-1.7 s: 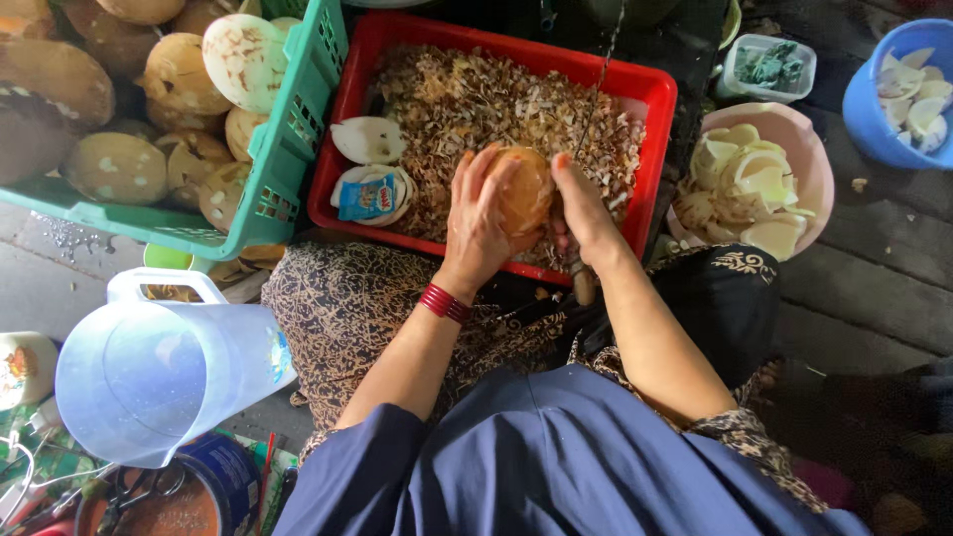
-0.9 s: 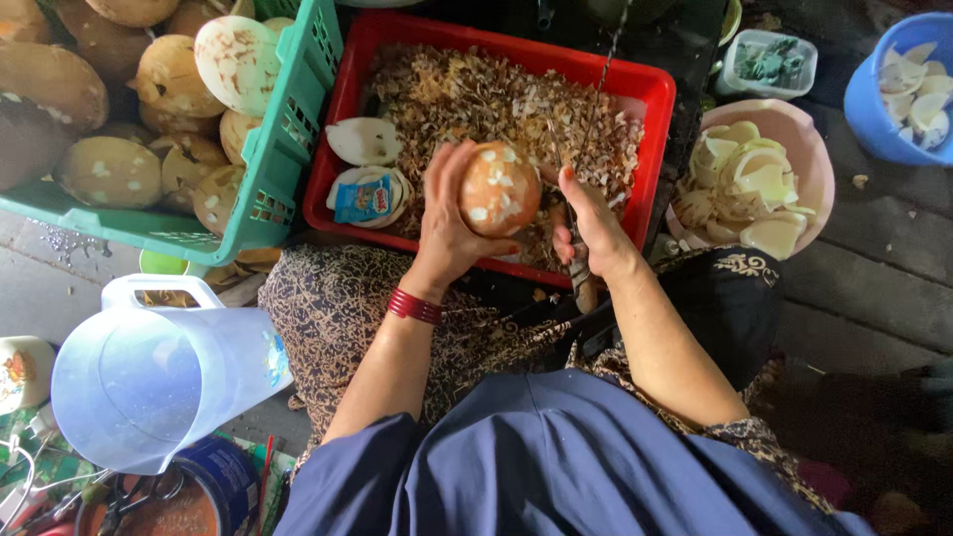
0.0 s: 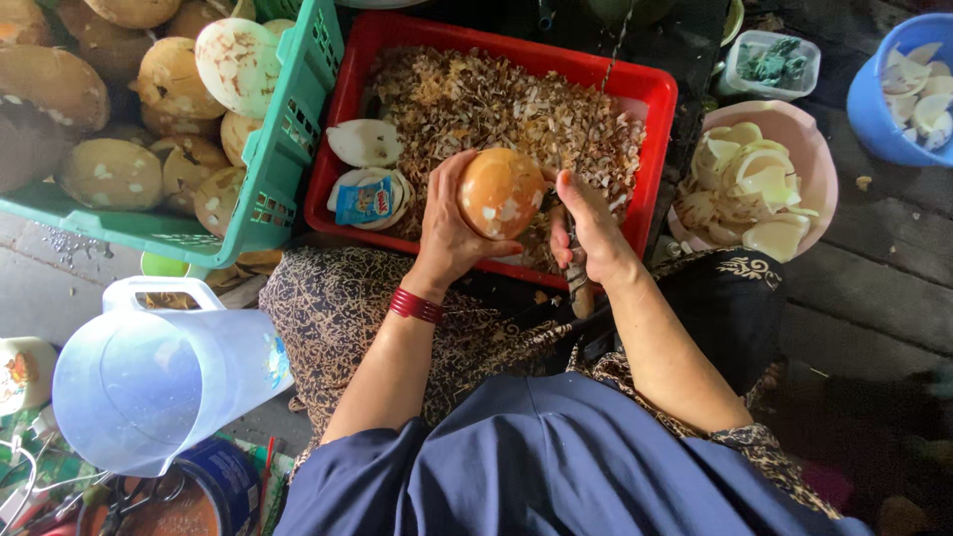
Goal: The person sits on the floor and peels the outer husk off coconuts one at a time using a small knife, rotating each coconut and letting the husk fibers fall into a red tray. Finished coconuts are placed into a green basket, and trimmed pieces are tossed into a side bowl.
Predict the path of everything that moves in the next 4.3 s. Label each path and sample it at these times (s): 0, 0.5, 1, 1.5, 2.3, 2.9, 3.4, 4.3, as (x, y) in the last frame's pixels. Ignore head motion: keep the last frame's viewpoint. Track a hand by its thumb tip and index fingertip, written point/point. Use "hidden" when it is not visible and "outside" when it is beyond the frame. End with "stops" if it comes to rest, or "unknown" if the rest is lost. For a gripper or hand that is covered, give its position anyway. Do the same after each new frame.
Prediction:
dark-bladed knife with wrapped handle: (573, 246) (532, 211) (533, 198) (572, 233) (546, 184) (535, 168) (527, 219) (530, 218)
left hand: (521, 249)/(472, 151) (536, 232)/(494, 148) (528, 225)/(484, 153) (528, 233)/(486, 158) (517, 240)/(496, 146) (514, 236)/(487, 146) (521, 222)/(477, 139) (528, 231)/(478, 143)
right hand: (567, 173)/(538, 176) (512, 212)/(547, 170) (514, 194)/(544, 169) (547, 191)/(550, 181) (538, 157)/(543, 166) (531, 168)/(542, 174) (499, 223)/(538, 163) (509, 219)/(540, 160)

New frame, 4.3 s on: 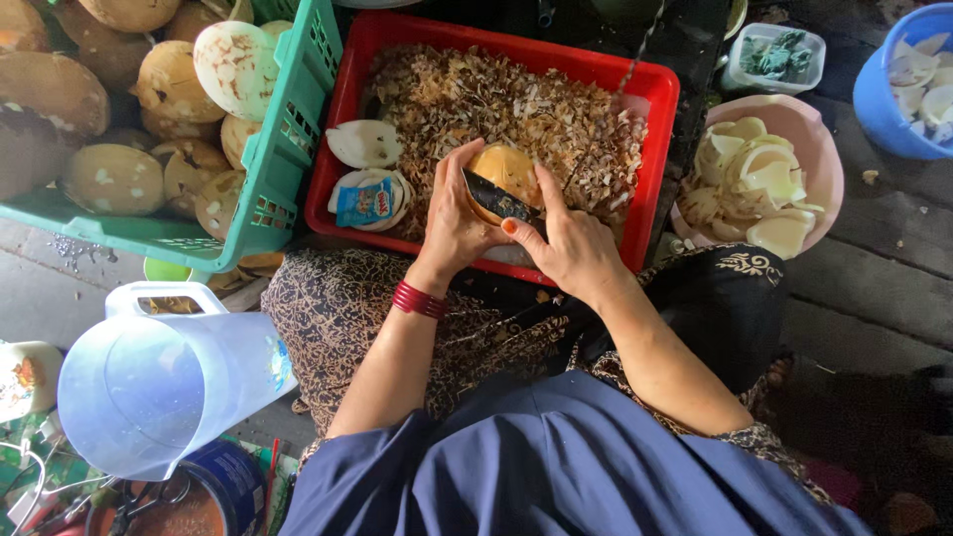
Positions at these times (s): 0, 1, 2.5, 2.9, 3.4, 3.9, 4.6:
dark-bladed knife with wrapped handle: (532, 217) (534, 174) (529, 207) (539, 201) (573, 241) (575, 173) (574, 159)
left hand: (529, 231)/(478, 142) (526, 241)/(484, 146) (519, 239)/(475, 141) (528, 230)/(462, 144) (519, 240)/(485, 146) (522, 225)/(472, 154) (493, 185)/(460, 134)
right hand: (510, 219)/(541, 159) (527, 168)/(538, 162) (506, 209)/(542, 159) (522, 181)/(533, 163) (557, 178)/(541, 171) (556, 160)/(568, 151) (586, 222)/(586, 196)

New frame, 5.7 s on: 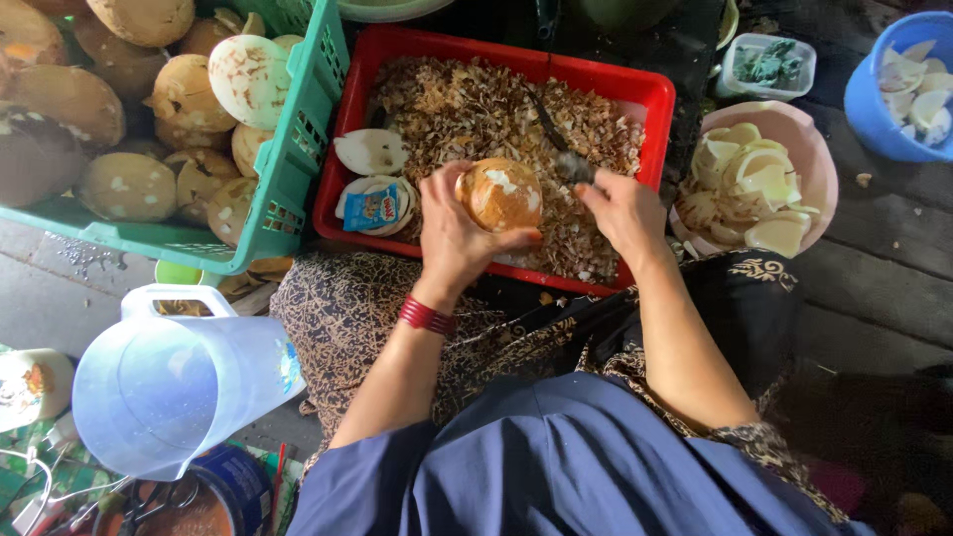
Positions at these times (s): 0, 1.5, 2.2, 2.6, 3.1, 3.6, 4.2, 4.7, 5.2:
tan partly peeled coconut: (502, 197) (517, 207) (517, 209) (515, 218) (507, 206) (520, 208) (516, 203) (505, 205) (524, 209)
small metal peeler: hidden (529, 146) (522, 149) (495, 168) (511, 158) (529, 148) (531, 148) (526, 148) (523, 148)
left hand: (533, 235)/(460, 165) (540, 242)/(502, 170) (531, 249)/(504, 168) (548, 246)/(514, 165) (541, 231)/(506, 153) (530, 248)/(505, 170) (542, 243)/(507, 154) (535, 218)/(503, 154) (525, 251)/(516, 160)
right hand: (573, 186)/(583, 176) (528, 174)/(513, 177) (531, 179)/(521, 170) (535, 180)/(532, 168) (525, 187)/(533, 165) (530, 170)/(523, 161) (539, 188)/(529, 180) (522, 174)/(515, 174) (535, 163)/(518, 162)

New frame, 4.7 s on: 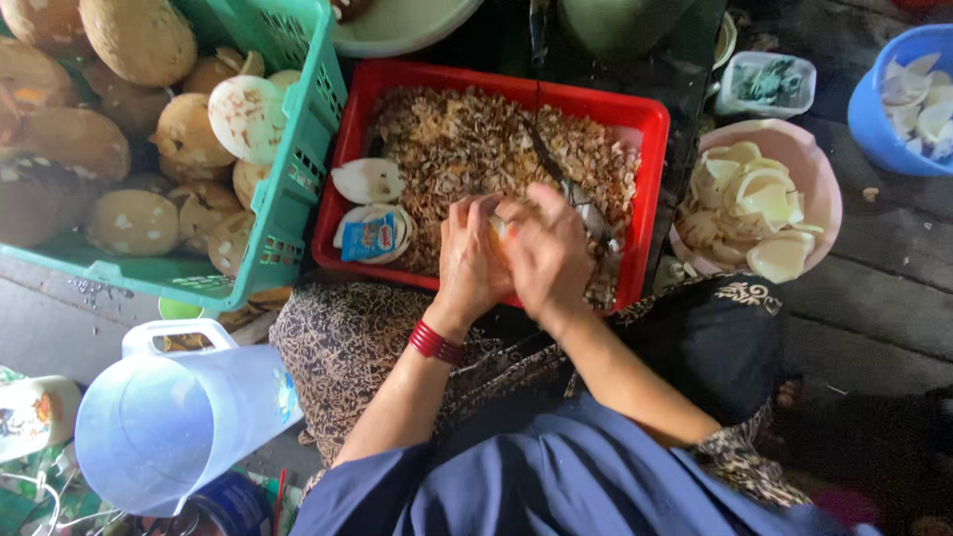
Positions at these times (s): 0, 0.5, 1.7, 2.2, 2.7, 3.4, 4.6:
tan partly peeled coconut: (502, 240) (521, 242) (521, 240) (506, 234) (504, 226) stops
left hand: (533, 252)/(499, 190) (523, 283)/(513, 196) (526, 284)/(516, 197) (537, 271)/(508, 190) (537, 266)/(500, 186) (542, 254)/(500, 171) (525, 263)/(496, 182)
right hand: (518, 212)/(511, 211) (532, 194)/(516, 192) (538, 192)/(525, 200) (513, 209)/(510, 188) (512, 202)/(509, 194) (539, 205)/(528, 199) (516, 194)/(512, 181)

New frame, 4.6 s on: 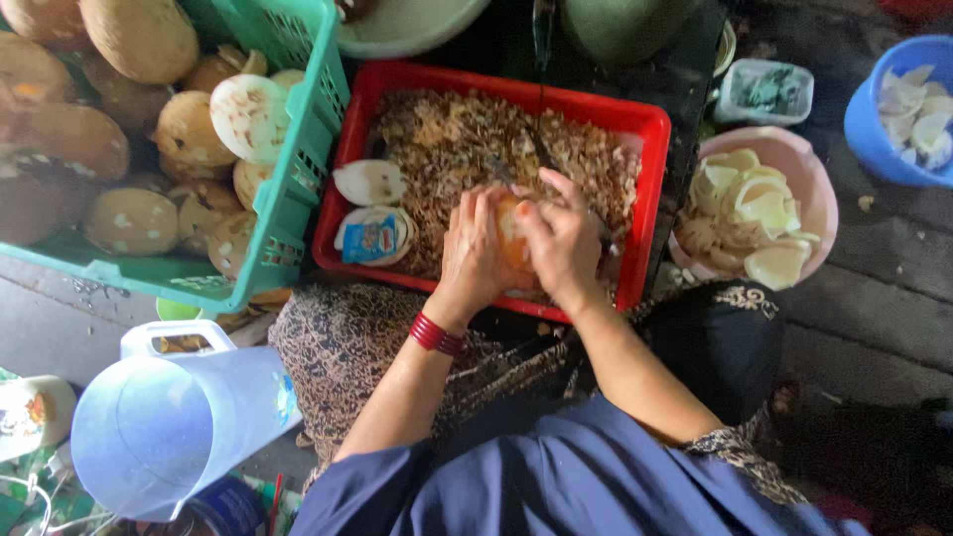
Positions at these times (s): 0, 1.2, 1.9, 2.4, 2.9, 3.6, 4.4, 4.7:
tan partly peeled coconut: (511, 235) (506, 237) (514, 234) (512, 232) (503, 234) (514, 232) (530, 243) (510, 228)
small metal peeler: hidden (488, 191) (560, 182) (518, 183) (491, 195) (531, 166) (536, 189) (466, 231)
left hand: (531, 274)/(503, 193) (541, 252)/(503, 196) (537, 274)/(501, 204) (537, 258)/(500, 195) (536, 239)/(505, 184) (536, 266)/(504, 195) (546, 284)/(519, 200) (532, 240)/(504, 190)
right hand: (523, 205)/(519, 192) (516, 217)/(517, 200) (557, 202)/(542, 198) (521, 206)/(520, 200) (515, 231)/(516, 211) (525, 191)/(500, 191) (549, 194)/(535, 197) (498, 247)/(497, 223)

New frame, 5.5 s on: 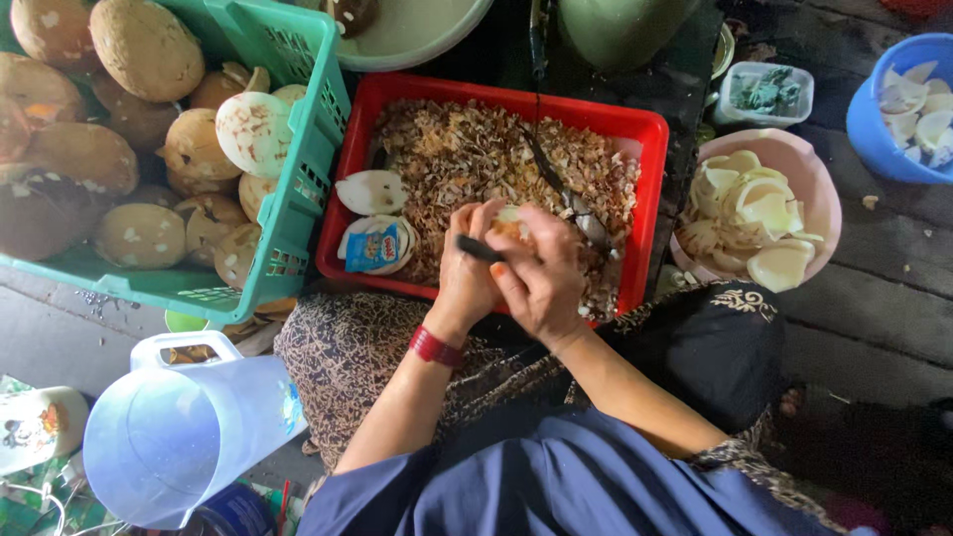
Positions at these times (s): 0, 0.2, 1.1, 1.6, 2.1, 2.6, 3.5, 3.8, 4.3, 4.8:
small metal peeler: (481, 250) (533, 201) (538, 195) (466, 235) (478, 250) (513, 192) (537, 175) (520, 176) (485, 225) (528, 185)
left hand: (530, 256)/(507, 204) (536, 266)/(500, 200) (541, 281)/(495, 193) (484, 242)/(492, 193) (532, 246)/(506, 188) (533, 280)/(501, 203) (532, 281)/(490, 196) (534, 270)/(505, 205) (539, 278)/(513, 214) (530, 280)/(494, 199)
right hand: (515, 241)/(515, 219) (536, 219)/(519, 224) (545, 226)/(537, 213) (499, 252)/(502, 233) (504, 262)/(506, 238) (515, 206)/(512, 221) (540, 216)/(528, 205) (528, 206)/(518, 193) (515, 228)/(520, 222) (535, 218)/(522, 210)

